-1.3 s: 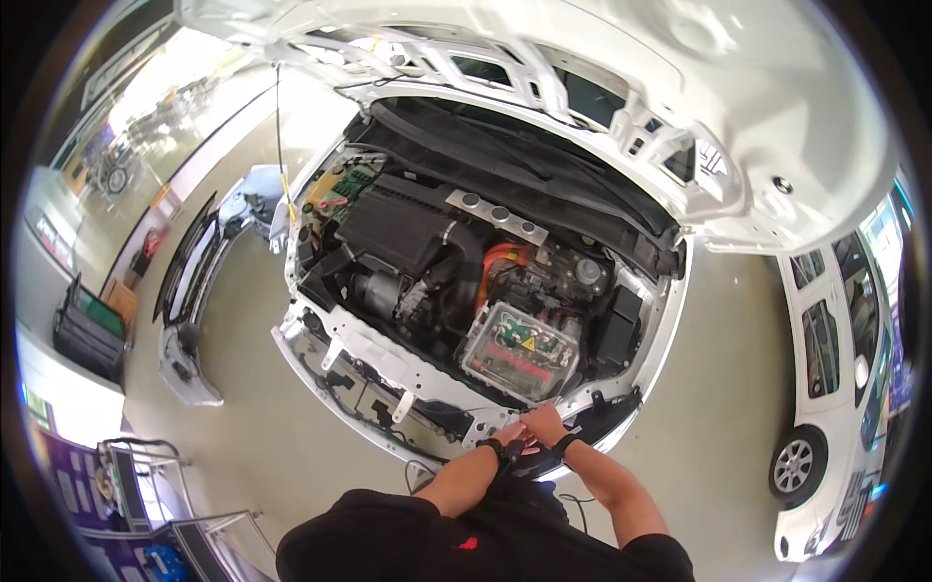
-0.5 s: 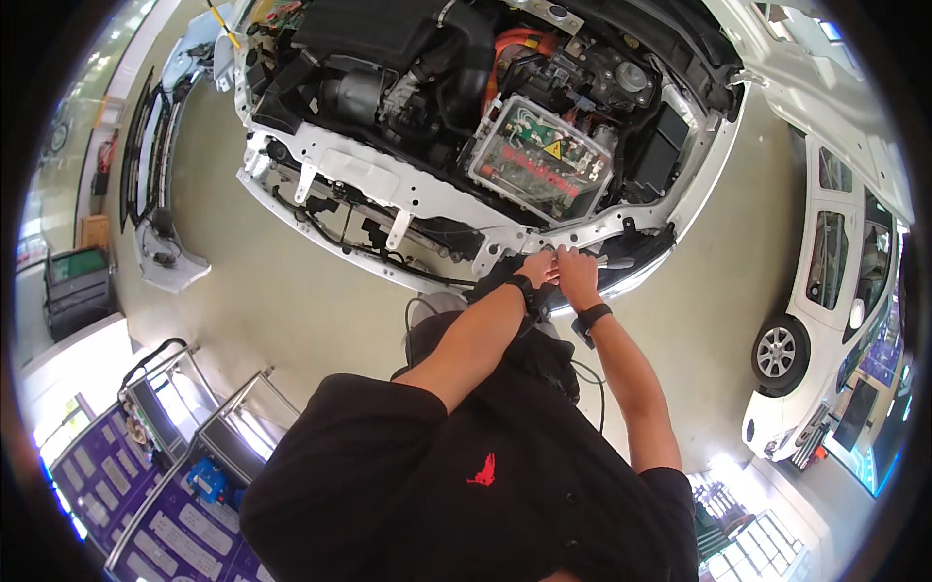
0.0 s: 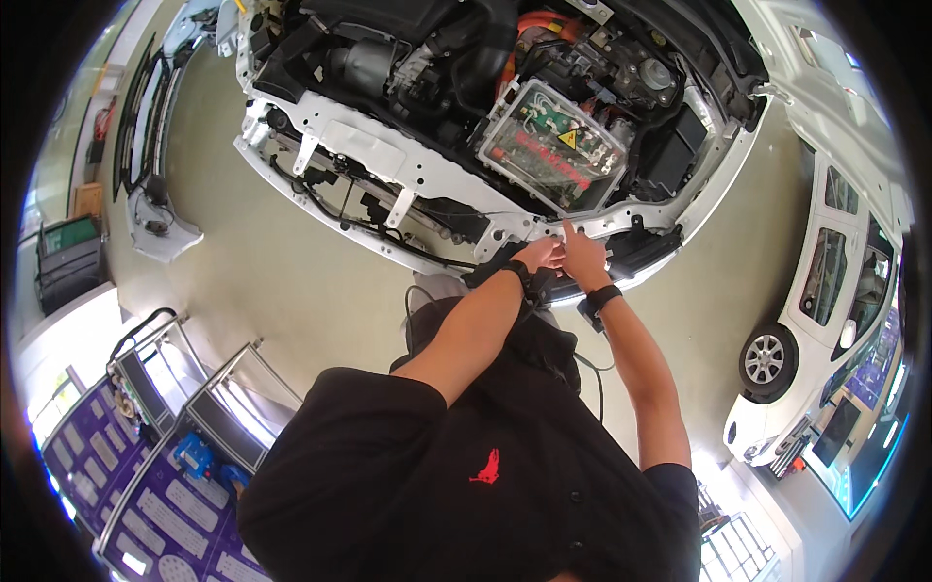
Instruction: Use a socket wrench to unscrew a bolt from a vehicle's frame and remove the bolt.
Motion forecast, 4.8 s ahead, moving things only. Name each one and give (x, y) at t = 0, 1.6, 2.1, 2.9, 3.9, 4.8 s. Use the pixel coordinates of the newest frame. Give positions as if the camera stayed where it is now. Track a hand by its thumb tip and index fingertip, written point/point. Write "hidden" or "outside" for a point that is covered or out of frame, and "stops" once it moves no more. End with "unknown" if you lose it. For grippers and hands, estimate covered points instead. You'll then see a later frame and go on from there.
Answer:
metal socket wrench: (562, 252) (561, 242) (545, 235) (557, 243) stops
left hand: (562, 236)/(568, 246) (562, 237)/(560, 243) (553, 236)/(556, 241) (561, 257)/(563, 251) (564, 248)/(566, 251) (565, 239)/(568, 239)
right hand: (565, 254)/(567, 222) (553, 250)/(557, 237) (552, 246)/(559, 221) (549, 254)/(549, 250) (563, 246)/(569, 240) (571, 247)/(579, 235)

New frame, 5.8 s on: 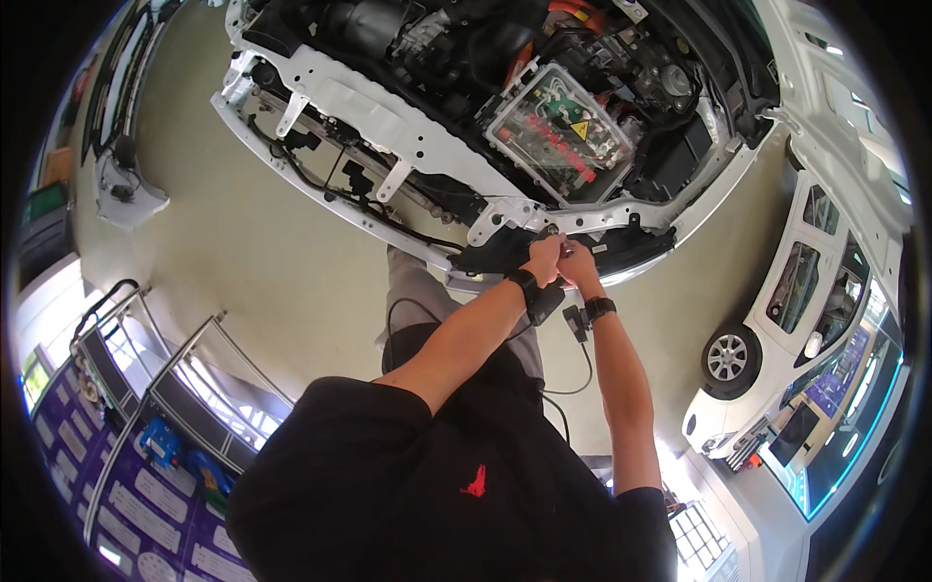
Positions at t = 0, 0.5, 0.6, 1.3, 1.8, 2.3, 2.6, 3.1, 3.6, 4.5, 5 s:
metal socket wrench: (565, 249) (559, 225) (551, 226) (556, 231) (566, 225) (571, 223) (576, 227) stops
left hand: (564, 229)/(565, 240) (553, 212)/(562, 218) (553, 212)/(560, 218) (550, 211)/(559, 215) (554, 213)/(565, 214) (558, 211)/(564, 215) (564, 215)/(570, 223) stops
right hand: (561, 252)/(566, 240) (559, 240)/(559, 229) (562, 235)/(562, 219) (564, 230)/(566, 214) (562, 247)/(557, 228) (573, 238)/(565, 213) (577, 235)/(569, 207) (571, 240)/(566, 233) (575, 240)/(579, 229) (584, 236)/(574, 212) (575, 242)/(571, 232)

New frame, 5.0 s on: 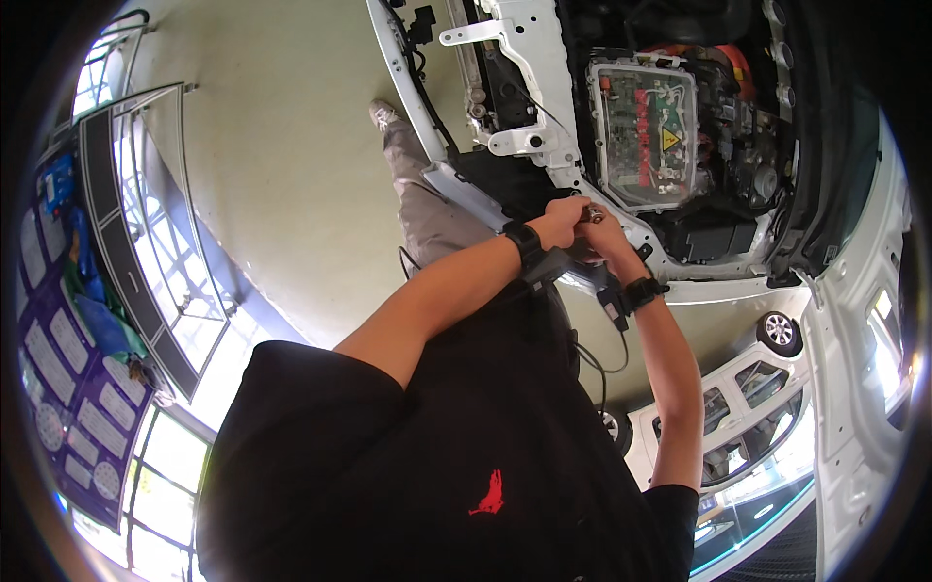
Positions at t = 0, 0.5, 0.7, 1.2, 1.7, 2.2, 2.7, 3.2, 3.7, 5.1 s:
metal socket wrench: (594, 215) (597, 218) (601, 205) (583, 217) (598, 207) (590, 212) (589, 208) (594, 212) (592, 201) (572, 199)
left hand: (591, 194)/(592, 201) (591, 190)/(594, 199) (585, 190)/(591, 196) (584, 193)/(590, 201) (583, 194)/(593, 199) (588, 190)/(592, 196) (580, 190)/(592, 196) (588, 190)/(589, 197) (582, 188)/(586, 196) (573, 184)/(581, 195)
right hand: (586, 222)/(586, 211) (599, 218)/(612, 199) (589, 211)/(589, 210) (592, 223)/(610, 187) (578, 218)/(582, 208) (584, 223)/(587, 198) (584, 219)/(591, 204) (594, 215)/(610, 178) (593, 215)/(607, 177) (573, 217)/(582, 194)

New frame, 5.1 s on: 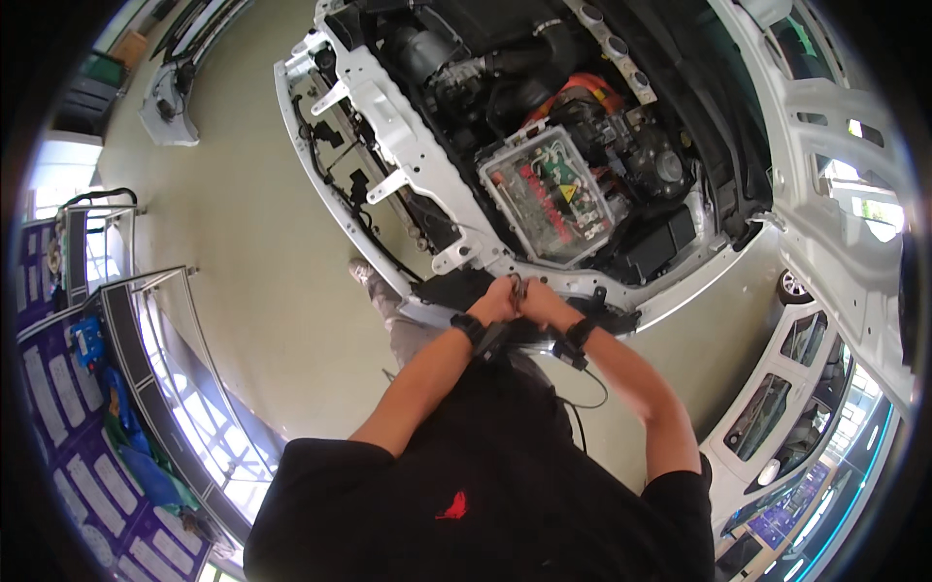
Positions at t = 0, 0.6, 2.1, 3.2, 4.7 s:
right hand: (524, 303)/(526, 282) (524, 302)/(523, 276) (530, 289)/(531, 264) (527, 291)/(531, 262) (528, 295)/(528, 273)

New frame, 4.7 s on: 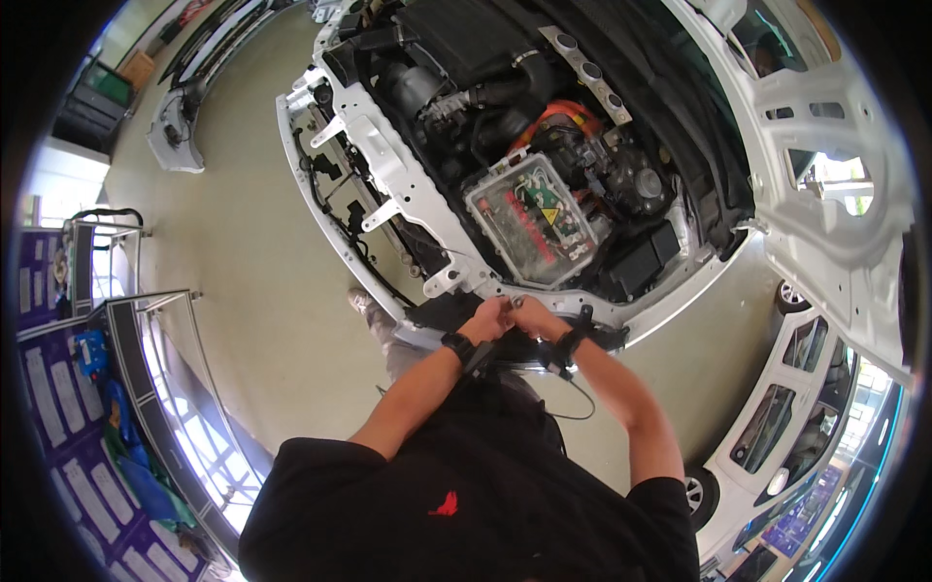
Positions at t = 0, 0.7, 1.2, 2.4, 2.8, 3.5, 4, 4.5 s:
metal socket wrench: (517, 304) (517, 304) (522, 303) (556, 387) (553, 363) (519, 305) (517, 299) (517, 272)
left hand: (511, 298)/(517, 301) (511, 294)/(515, 299) (510, 295)/(516, 298) (498, 298)/(497, 297) (486, 303)/(491, 293) (333, 357)/(335, 358) (349, 337)/(352, 335) (439, 311)/(445, 313)
right hand: (519, 314)/(520, 294) (518, 313)/(524, 279) (515, 316)/(521, 292) (549, 391)/(556, 384) (547, 369)/(552, 352) (513, 315)/(518, 300) (505, 302)/(516, 301) (511, 296)/(512, 295)

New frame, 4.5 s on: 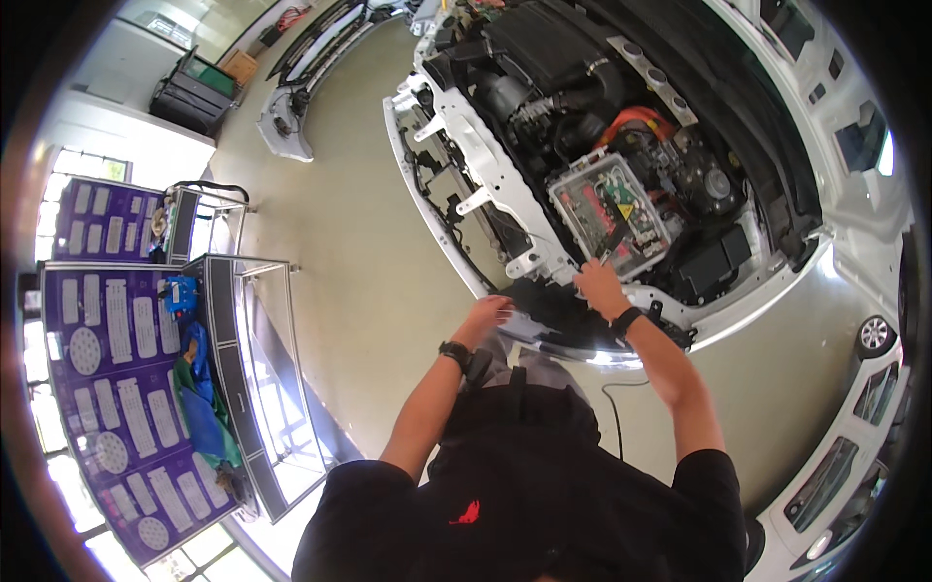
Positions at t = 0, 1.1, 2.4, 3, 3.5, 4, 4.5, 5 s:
metal socket wrench: (588, 266) (596, 322) (600, 317) (613, 339) (600, 395) (582, 406) (571, 389) hidden
left hand: (515, 298)/(521, 301) (593, 291)/(599, 298) (583, 286)/(589, 292) (586, 288)/(590, 290) (415, 313)/(414, 308) (424, 472)/(425, 470) (391, 404)/(392, 400) (393, 445)/(397, 447)
right hand: (582, 288)/(583, 288) (587, 309)/(593, 302) (592, 325)/(597, 304) (606, 349)/(615, 329) (598, 398)/(604, 392) (585, 406)/(590, 410) (565, 383)/(571, 389) (522, 384)/(528, 394)

